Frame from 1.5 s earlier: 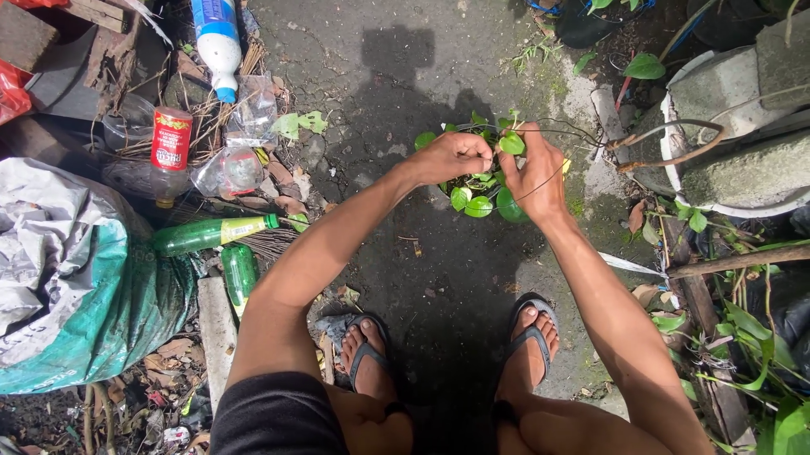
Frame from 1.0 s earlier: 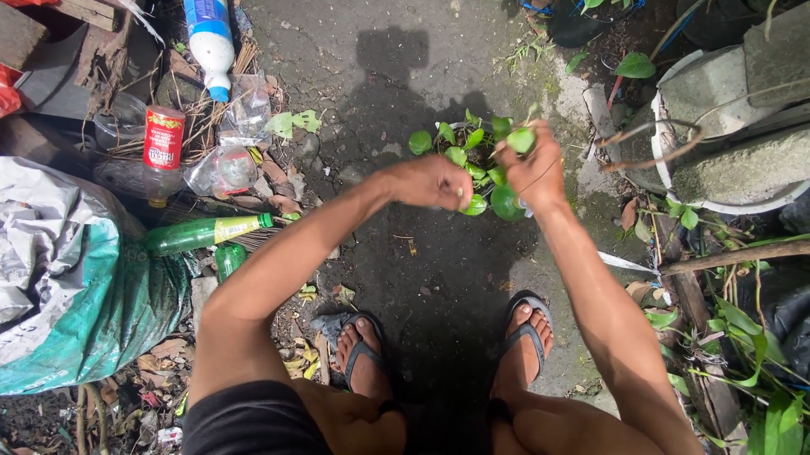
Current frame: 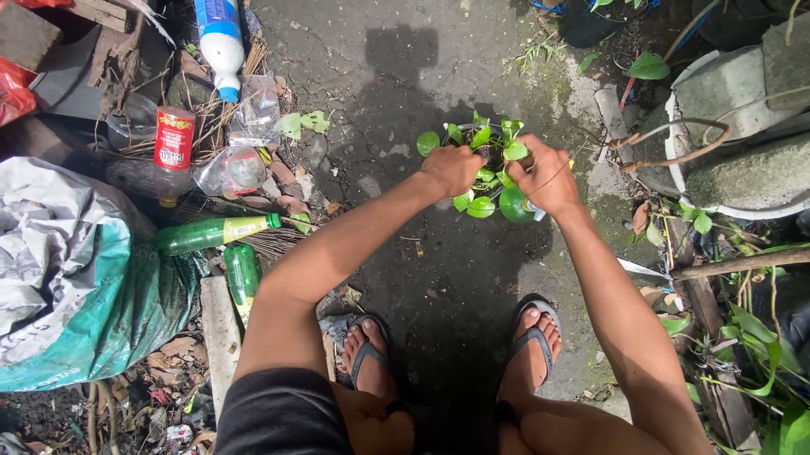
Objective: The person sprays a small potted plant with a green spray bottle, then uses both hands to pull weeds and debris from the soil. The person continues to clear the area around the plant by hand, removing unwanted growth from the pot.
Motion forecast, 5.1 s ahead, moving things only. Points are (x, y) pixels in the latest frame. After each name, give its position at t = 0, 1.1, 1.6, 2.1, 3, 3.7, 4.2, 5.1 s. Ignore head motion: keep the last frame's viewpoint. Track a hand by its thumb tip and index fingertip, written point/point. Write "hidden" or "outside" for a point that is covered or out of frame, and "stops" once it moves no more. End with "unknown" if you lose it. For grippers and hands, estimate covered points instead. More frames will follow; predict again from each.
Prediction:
left hand: (471, 176)/(476, 177) (486, 170)/(477, 176) (478, 175)/(471, 185) (470, 181)/(476, 173) (468, 183)/(468, 183) (467, 181)/(475, 172) (474, 177)/(478, 175) (475, 171)/(471, 179)

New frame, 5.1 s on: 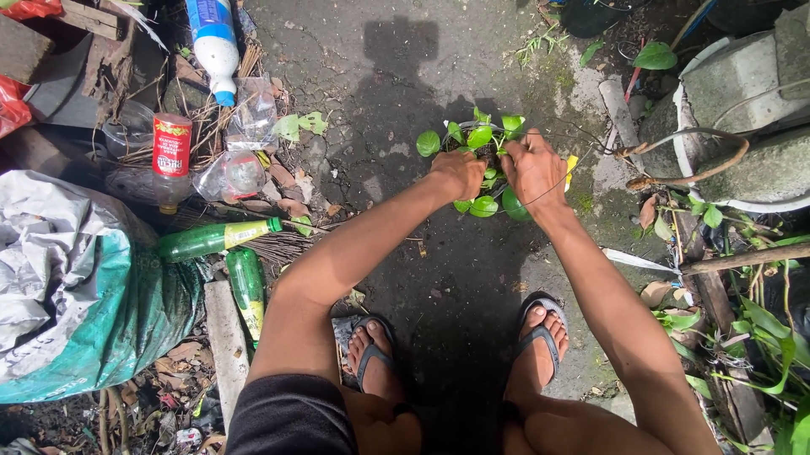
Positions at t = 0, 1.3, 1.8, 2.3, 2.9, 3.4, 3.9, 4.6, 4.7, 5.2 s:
thin wooden stick: hidden hidden hidden hidden (662, 178) (610, 197) (607, 181) (601, 187) (599, 169) (588, 165)
left hand: (476, 171)/(472, 178) (500, 165)/(503, 155) (476, 165)/(483, 161) (479, 175)/(483, 166) (478, 162)/(485, 155) (477, 168)/(475, 166) (474, 167)/(472, 170) (480, 165)/(475, 172) (470, 169)/(465, 175) (458, 172)/(454, 178)
right hand: (504, 160)/(505, 155) (516, 162)/(519, 161) (615, 185)/(612, 185) (619, 182)/(611, 176) (550, 167)/(558, 177) (504, 157)/(508, 172) (507, 158)/(510, 171) (514, 157)/(513, 172) (510, 156)/(509, 170) (498, 155)/(499, 172)

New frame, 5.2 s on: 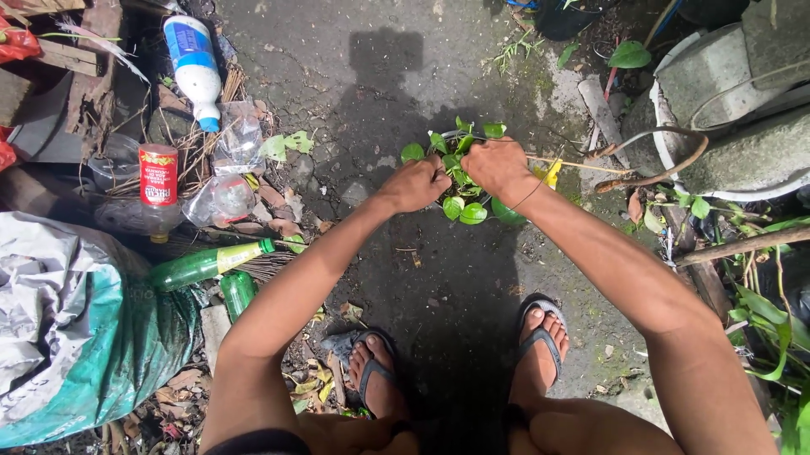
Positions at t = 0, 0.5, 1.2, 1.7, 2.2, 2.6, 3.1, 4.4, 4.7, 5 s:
thin wooden stick: (572, 164) (574, 145) (588, 162) (583, 161) (574, 161) (571, 166) (566, 170) (621, 219) stops
left hand: (442, 181)/(438, 187) (447, 178)/(442, 180) (464, 176)/(466, 175) (456, 174)/(457, 176) (450, 172)/(450, 173) (450, 169)/(452, 173) (447, 167)/(450, 168) (467, 170)/(471, 173) (458, 178)/(468, 162) (458, 184)/(471, 179)
right hand: (482, 160)/(485, 177) (486, 166)/(484, 182) (506, 170)/(501, 184) (500, 168)/(497, 178) (493, 160)/(490, 172) (489, 169)/(486, 178) (484, 172)/(485, 179) (474, 178)/(483, 165) (488, 164)/(497, 165) (489, 169)/(494, 164)

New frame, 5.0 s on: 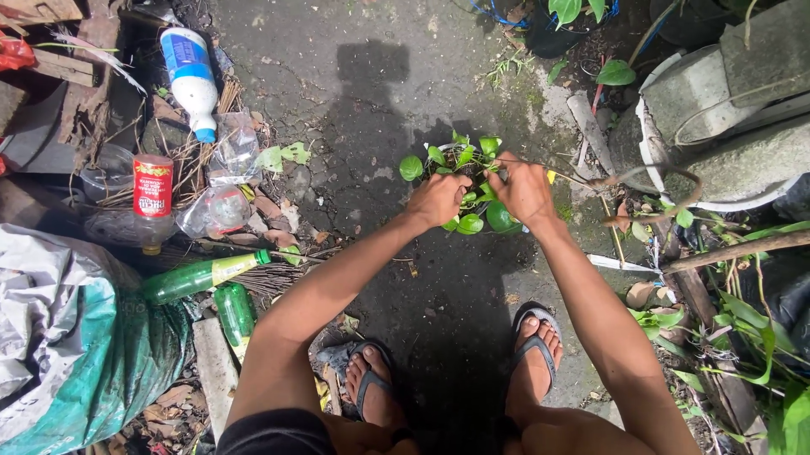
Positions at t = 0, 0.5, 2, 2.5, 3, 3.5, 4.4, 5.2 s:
green spray bottle with yellow nozzle: (505, 216) (505, 216) (505, 216) (505, 216) (505, 216) (505, 216) (529, 223) (484, 365)
left hand: (458, 196)/(470, 190) (443, 213)/(463, 202) (446, 216)/(462, 203) (446, 214)/(462, 202) (445, 213)/(462, 201) (446, 215)/(462, 200) (434, 182)/(436, 144) (568, 155)/(586, 144)
right hand: (488, 182)/(493, 176) (480, 182)/(487, 182) (477, 184)/(479, 183) (473, 186)/(479, 181) (484, 181)/(484, 184) (482, 191)/(485, 165) (509, 229)/(537, 191) (482, 353)/(458, 303)

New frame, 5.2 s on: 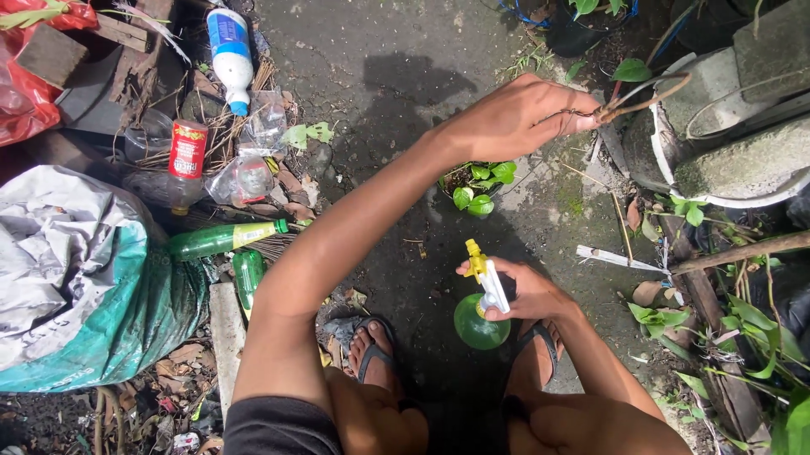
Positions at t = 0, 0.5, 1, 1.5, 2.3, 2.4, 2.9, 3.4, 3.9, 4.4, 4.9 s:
green spray bottle with yellow nozzle: (482, 308) (547, 283) (549, 281) (518, 282) (530, 288) (531, 278) (517, 275) (516, 250) (514, 264) (510, 258) (502, 292)
left hand: (573, 117)/(592, 110) (533, 149)/(591, 103) (585, 113)/(585, 116) (571, 108)/(585, 110) (586, 98)/(591, 76) (584, 99)/(585, 76) (583, 95)/(597, 71) (579, 136)/(607, 116) (584, 140)/(604, 119) (590, 142)/(597, 121) (587, 129)/(602, 111)
right hand: (482, 315)/(463, 268) (552, 292)/(528, 247) (555, 285)/(520, 241) (503, 292)/(497, 246) (516, 293)/(502, 251) (517, 276)/(509, 243) (505, 283)/(494, 243) (507, 266)/(514, 218) (509, 266)/(505, 239) (506, 255)/(503, 236) (493, 282)/(491, 269)

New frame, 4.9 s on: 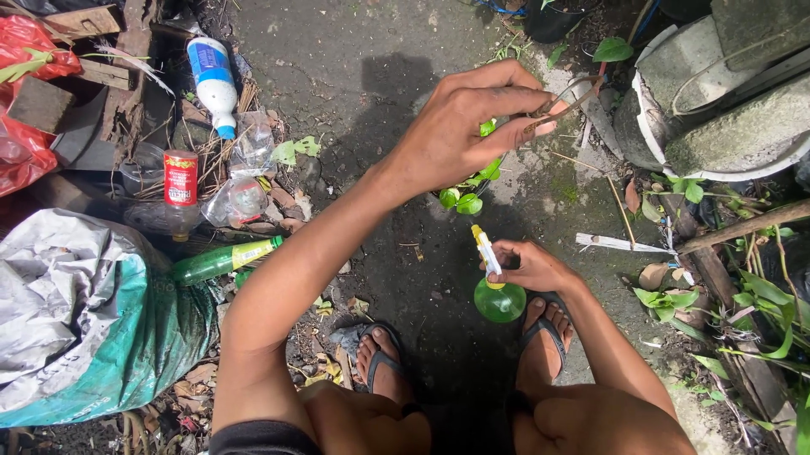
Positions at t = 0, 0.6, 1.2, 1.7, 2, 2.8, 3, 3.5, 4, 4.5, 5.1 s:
small potted plant with wire hanger: (466, 188) (466, 188) (466, 188) (466, 188) (466, 188) (454, 174) (457, 174) (449, 170) (455, 173) (457, 169) (479, 163)
green spray bottle with yellow nozzle: (497, 288) (507, 298) (529, 195) (527, 211) stops
left hand: (542, 123)/(556, 103) (547, 117)/(571, 95) (532, 121)/(516, 127) (539, 106)/(520, 116) (508, 93)/(498, 54) (475, 64)/(477, 71) (476, 65)/(478, 65) (481, 70)/(485, 65) (507, 65)/(504, 44) (486, 68)/(488, 45) (498, 73)/(502, 38)
right hand: (488, 279)/(486, 266) (495, 288)/(481, 267) (527, 208)/(548, 172) (534, 153)/(517, 85) (481, 97)/(490, 84) (493, 88)/(509, 93) (485, 109)/(481, 118) (509, 40)/(505, 55) (520, 28)/(540, 44) outside/(565, 23) outside

